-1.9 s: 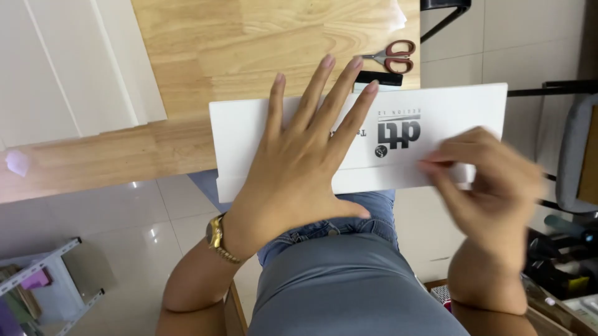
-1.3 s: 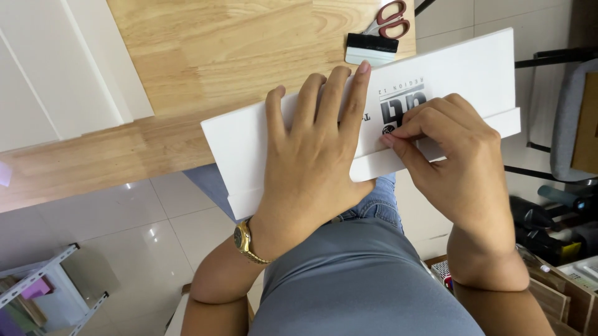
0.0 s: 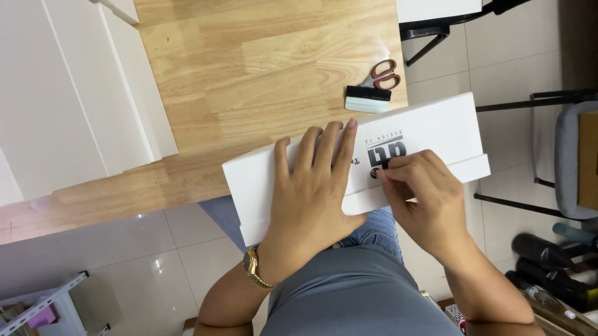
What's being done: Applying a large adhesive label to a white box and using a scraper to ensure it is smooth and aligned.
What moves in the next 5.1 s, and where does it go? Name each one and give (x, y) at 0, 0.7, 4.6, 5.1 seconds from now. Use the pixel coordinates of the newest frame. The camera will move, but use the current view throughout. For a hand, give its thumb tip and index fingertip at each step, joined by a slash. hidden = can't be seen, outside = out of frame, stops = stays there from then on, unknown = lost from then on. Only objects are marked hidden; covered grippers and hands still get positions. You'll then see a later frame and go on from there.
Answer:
right hand: (385, 170)/(391, 180) (377, 177)/(375, 172) unknown

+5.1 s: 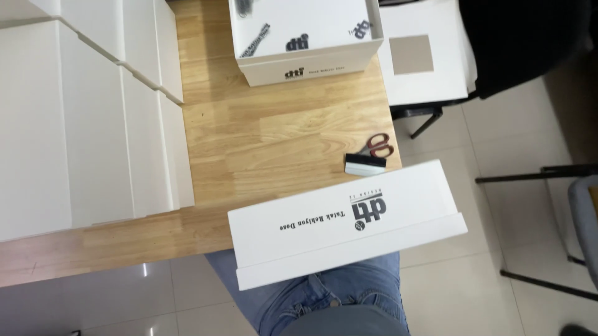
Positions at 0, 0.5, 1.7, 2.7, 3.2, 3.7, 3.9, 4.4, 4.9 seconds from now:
white lidded box with black dti logo: (344, 224) (344, 224) (333, 182) stops
right hand: outside/(419, 300) (377, 265)/(379, 192) (351, 182)/(353, 180) (354, 187)/(353, 184) (352, 185)/(350, 187) (362, 182)/(357, 187) (362, 182)/(360, 184) (352, 184)/(352, 184) (356, 179)/(353, 187)

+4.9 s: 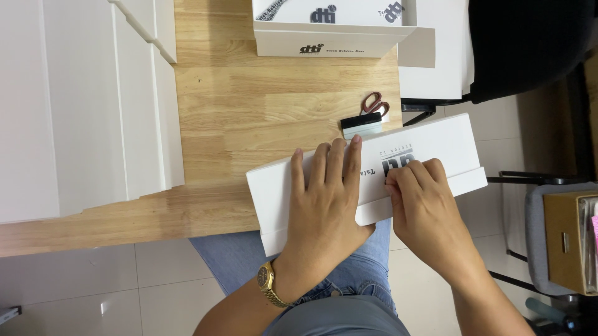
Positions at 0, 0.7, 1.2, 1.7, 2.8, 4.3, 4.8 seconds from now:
right hand: (395, 182)/(390, 189) (402, 183)/(393, 188) (402, 182)/(394, 188) (404, 182)/(398, 187) (407, 199)/(410, 194) (395, 198)/(394, 191) (391, 191)/(402, 187)

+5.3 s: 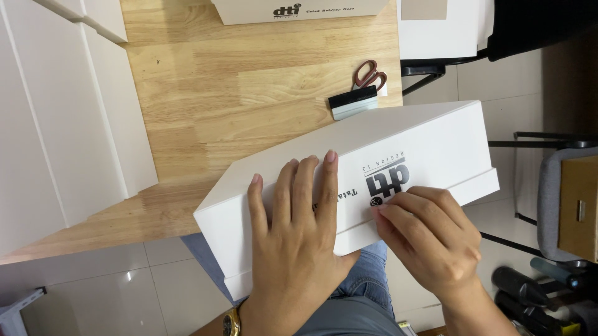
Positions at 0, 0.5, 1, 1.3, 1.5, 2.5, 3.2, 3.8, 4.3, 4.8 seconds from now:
white lidded box with black dti logo: (349, 191) (348, 193) (346, 195) (345, 196) (345, 196) (344, 197) stops
left hand: (365, 229)/(330, 153) (359, 231)/(330, 154) (357, 238)/(330, 155) (353, 237)/(329, 156) stops
right hand: (378, 207)/(386, 209) (380, 208)/(382, 205) (385, 205)/(378, 203) (389, 200)/(379, 207) (389, 200)/(383, 204) (376, 206)/(377, 201) (385, 195)/(380, 200) (386, 188)/(383, 194) (392, 184)/(387, 190) (386, 209)/(388, 182)

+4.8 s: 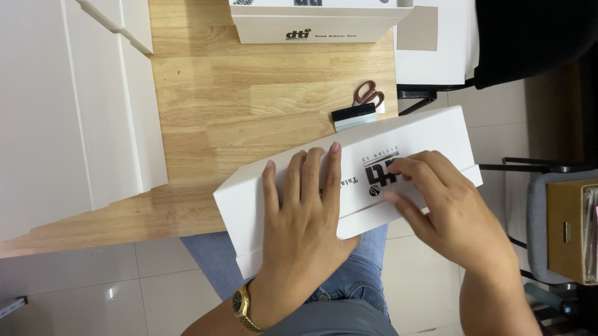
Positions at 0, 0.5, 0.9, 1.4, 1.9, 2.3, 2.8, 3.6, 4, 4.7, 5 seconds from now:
white lidded box with black dti logo: (348, 186) (336, 208) (334, 211) (333, 209) (336, 210) (337, 209) stops
left hand: (357, 225)/(336, 147) (341, 240)/(333, 163) (347, 239)/(324, 168) (345, 235)/(324, 168) (348, 239)/(326, 168) (348, 239)/(327, 168) (349, 241)/(328, 167) (351, 241)/(330, 168) (352, 244)/(331, 167) (344, 248)/(344, 188) (343, 254)/(352, 197)
right hand: (388, 195)/(390, 172) (363, 212)/(382, 203) (365, 206)/(373, 211) (369, 203)/(372, 208) (371, 204)/(374, 211) (372, 204)/(377, 212) (375, 203)/(380, 213) (381, 204)/(386, 214) (381, 205)/(386, 214) (384, 200)/(388, 210) (383, 196)/(386, 202)

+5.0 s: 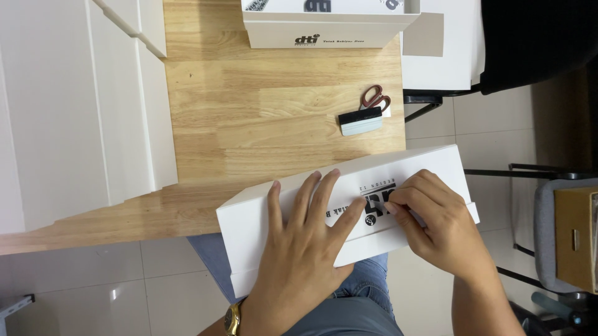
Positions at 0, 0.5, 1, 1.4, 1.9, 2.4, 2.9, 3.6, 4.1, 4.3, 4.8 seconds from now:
left hand: (348, 257)/(358, 201) (348, 261)/(364, 204) (347, 263)/(348, 205) (346, 263)/(346, 206) (346, 263)/(347, 206) (346, 264)/(346, 206) (346, 262)/(346, 206) (347, 263)/(348, 206) (348, 264)/(357, 204) (349, 264)/(362, 203) (349, 263)/(358, 196)
right hand: (389, 201)/(392, 207) (382, 213)/(387, 204) (370, 195)/(374, 198) (372, 192)/(376, 198) (374, 192)/(378, 198) stops

